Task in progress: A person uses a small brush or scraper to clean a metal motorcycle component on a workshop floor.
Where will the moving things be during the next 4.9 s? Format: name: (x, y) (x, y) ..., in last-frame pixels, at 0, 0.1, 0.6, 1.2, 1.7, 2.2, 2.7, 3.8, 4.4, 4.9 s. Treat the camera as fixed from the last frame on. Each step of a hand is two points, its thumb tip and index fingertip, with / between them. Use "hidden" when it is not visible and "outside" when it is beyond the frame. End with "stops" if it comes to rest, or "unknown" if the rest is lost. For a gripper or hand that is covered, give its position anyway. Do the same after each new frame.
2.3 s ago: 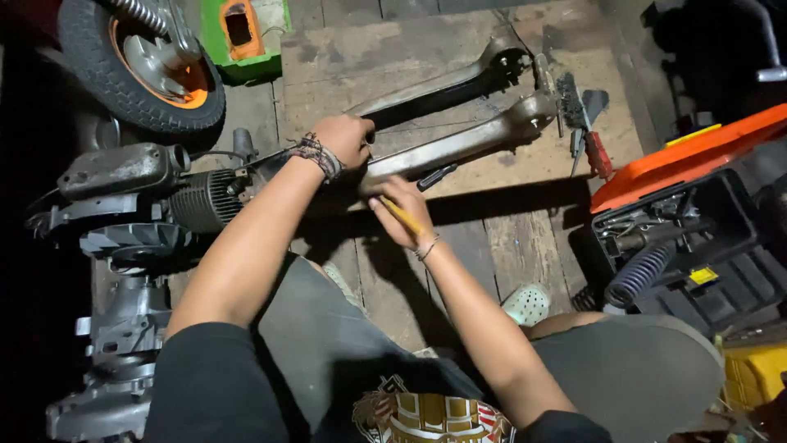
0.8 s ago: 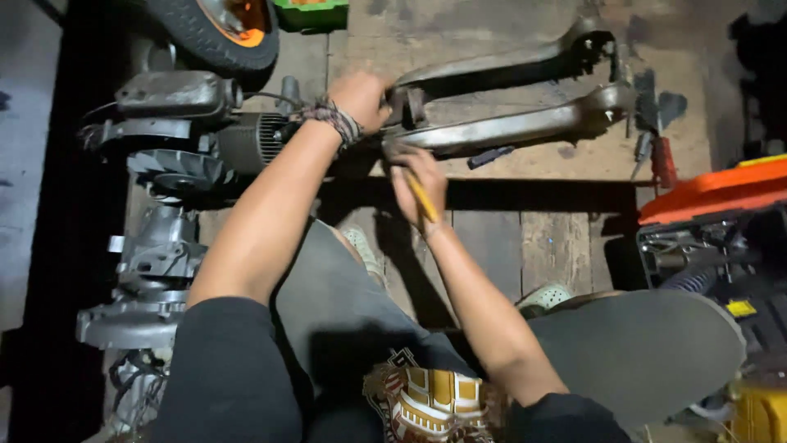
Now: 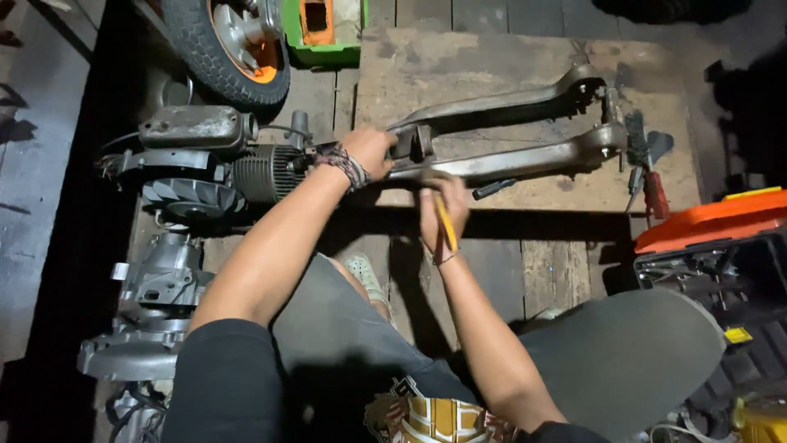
yellow-handled brush: (444, 219) (439, 218) (504, 217) (593, 176) (573, 178) (533, 191) (560, 177) (527, 191) (497, 194) (511, 190)
small dark scouring pad: (432, 176) (444, 172) (479, 177) (584, 147) (575, 149) (564, 151) (552, 153) hidden hidden hidden
left hand: (392, 163)/(392, 144) (399, 164)/(402, 144) (424, 160)/(428, 142) (484, 174)/(493, 153) (492, 170)/(491, 156) (488, 177)/(491, 159) (472, 173)/(467, 155) (449, 146)/(451, 129) (446, 148)/(447, 133) (443, 165)/(438, 153)
right hand: (426, 190)/(427, 181) (431, 191)/(436, 182) (479, 190)/(488, 175) (583, 153)/(591, 152) (538, 171)/(540, 158) (528, 172)/(536, 164) (544, 165)/(555, 153) (490, 166)/(504, 158) (460, 180)/(460, 175) (506, 168)/(515, 156)

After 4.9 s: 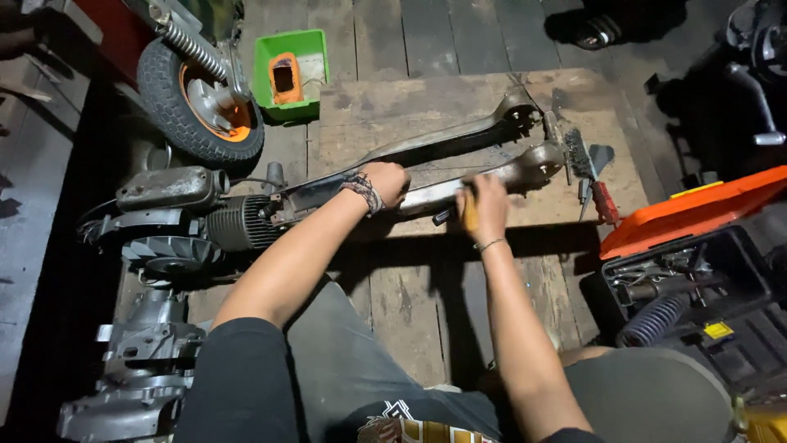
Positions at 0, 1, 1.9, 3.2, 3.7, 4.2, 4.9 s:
yellow-handled brush: (470, 212) (522, 192) (462, 206) (524, 189) (455, 207) (408, 214) (398, 227)
left hand: (402, 197)/(397, 186) (398, 191)/(397, 179) (384, 194)/(384, 181) (386, 188)/(386, 174) (383, 188)/(383, 175) (380, 190)/(380, 176) (385, 185)/(380, 178)
right hand: (461, 192)/(468, 181) (509, 174)/(522, 174) (472, 188)/(479, 176) (502, 172)/(510, 166) (407, 211)/(405, 207) (400, 206)/(406, 197) (405, 201)/(407, 196)

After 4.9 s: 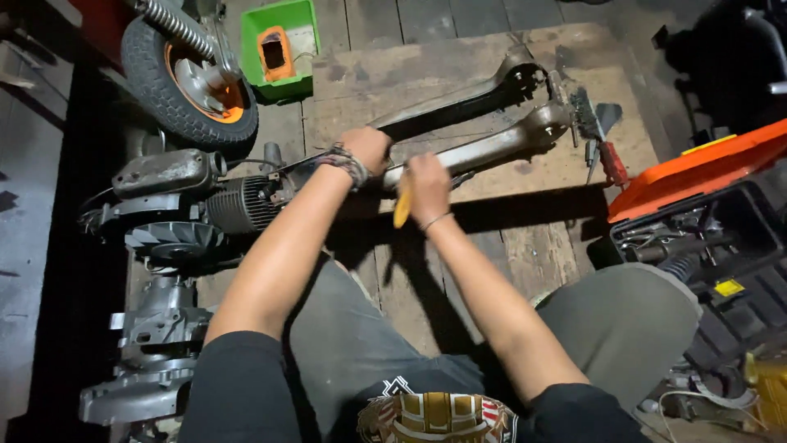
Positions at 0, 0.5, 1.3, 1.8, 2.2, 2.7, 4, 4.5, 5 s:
yellow-handled brush: (402, 204) (521, 169) (587, 135) (659, 129) (663, 118) (646, 90) (633, 102) (620, 103) (609, 104)
left hand: (386, 161)/(381, 154) (366, 147)/(351, 150) (406, 138)/(398, 120) (444, 133)/(437, 93) (528, 145)/(535, 110) (535, 136)/(532, 118) (532, 143)/(538, 110) (533, 142)/(535, 110) (538, 134)/(529, 114)
right hand: (408, 176)/(410, 171) (513, 144)/(517, 139) (591, 52)/(592, 46) (628, 130)/(638, 117) (610, 112)/(638, 108) (574, 83)/(589, 97) (596, 92)/(611, 119) (583, 78)/(586, 104) (571, 102)/(583, 103)

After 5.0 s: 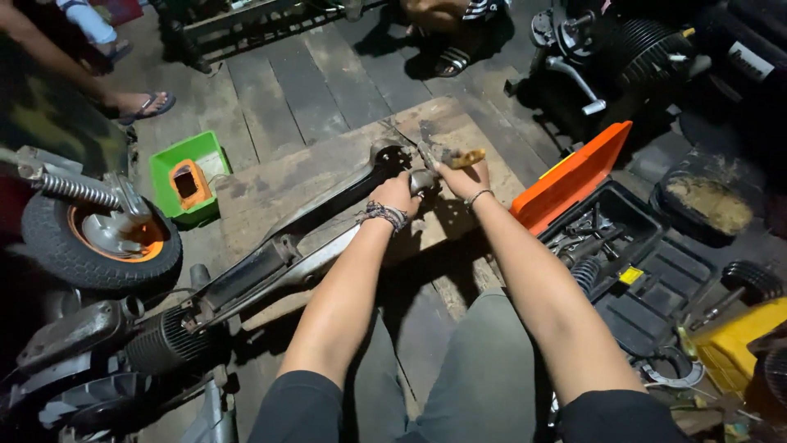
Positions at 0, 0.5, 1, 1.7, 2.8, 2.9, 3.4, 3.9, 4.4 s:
yellow-handled brush: (464, 160) (467, 162) (468, 159) (480, 181) (364, 203) (351, 207) (362, 193) (331, 266) (333, 273)
left hand: (419, 197)/(408, 183) (410, 199)/(402, 176) (412, 200)/(406, 177) (344, 230)/(336, 194) (300, 234)/(289, 208) (296, 236)/(288, 210) (277, 295)/(265, 268) (293, 290)/(277, 273) (302, 292)/(287, 274)
right hand: (433, 167)/(446, 164) (446, 168)/(453, 166) (445, 162)/(454, 155) (488, 146)/(489, 107) (349, 219)/(348, 199) (332, 229)/(336, 218) (352, 221)/(362, 215) (298, 282)/(301, 272) (294, 289)/(302, 278)

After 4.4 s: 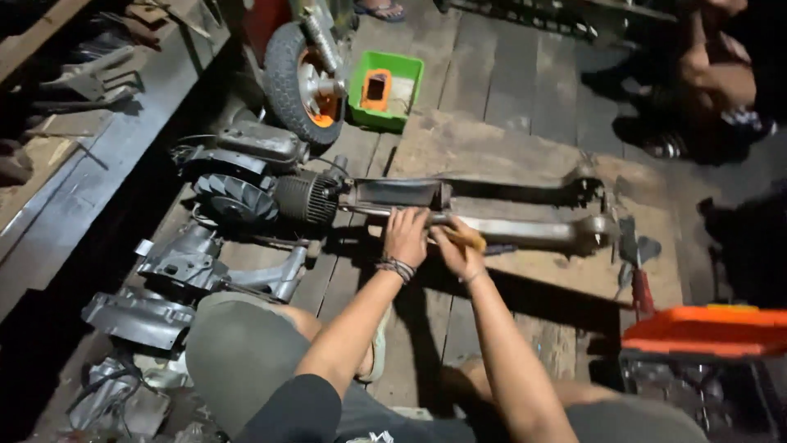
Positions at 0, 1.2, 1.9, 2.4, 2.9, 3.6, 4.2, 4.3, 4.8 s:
yellow-handled brush: (462, 237) (394, 235) (477, 188) (584, 225) (601, 206) (606, 218) (523, 190) (519, 189) (532, 174)
small dark scouring pad: hidden hidden hidden hidden hidden hidden (618, 240) (624, 239) (643, 241)
left hand: (426, 233)/(428, 211) (321, 205)/(307, 203) (365, 152)/(353, 145) (445, 212)/(448, 178) (484, 231)/(481, 202) (621, 236)/(618, 216) (530, 206)/(535, 184) (528, 205)/(533, 183) (538, 186)/(544, 169)
right hand: (425, 227)/(434, 222) (367, 220)/(385, 212) (440, 184)/(444, 179) (558, 253)/(567, 250) (561, 221)/(568, 214) (604, 236)/(598, 243) (603, 244)/(614, 237) (607, 243)/(616, 238) (630, 239)/(639, 229)

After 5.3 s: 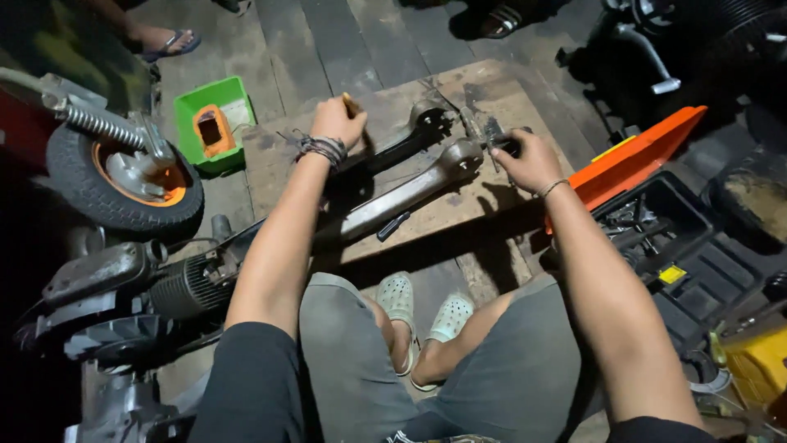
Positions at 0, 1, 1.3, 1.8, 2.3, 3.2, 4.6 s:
yellow-handled brush: (349, 106) (235, 183) (204, 211) (249, 226) (289, 225) (324, 180) (419, 215)
small dark scouring pad: (507, 146) (504, 166) (506, 177) (468, 188) (441, 222) (457, 224) hidden
left hand: (363, 115)/(354, 113) (244, 189)/(237, 191) (229, 211)/(224, 214) (263, 231)/(255, 216) (300, 230)/(291, 213) (332, 185)/(323, 173) (419, 241)/(417, 203)
right hand: (493, 152)/(499, 139) (492, 176)/(499, 162) (490, 185)/(494, 177) (458, 204)/(463, 192) (431, 233)/(431, 218) (449, 231)/(450, 219) (420, 214)/(416, 190)

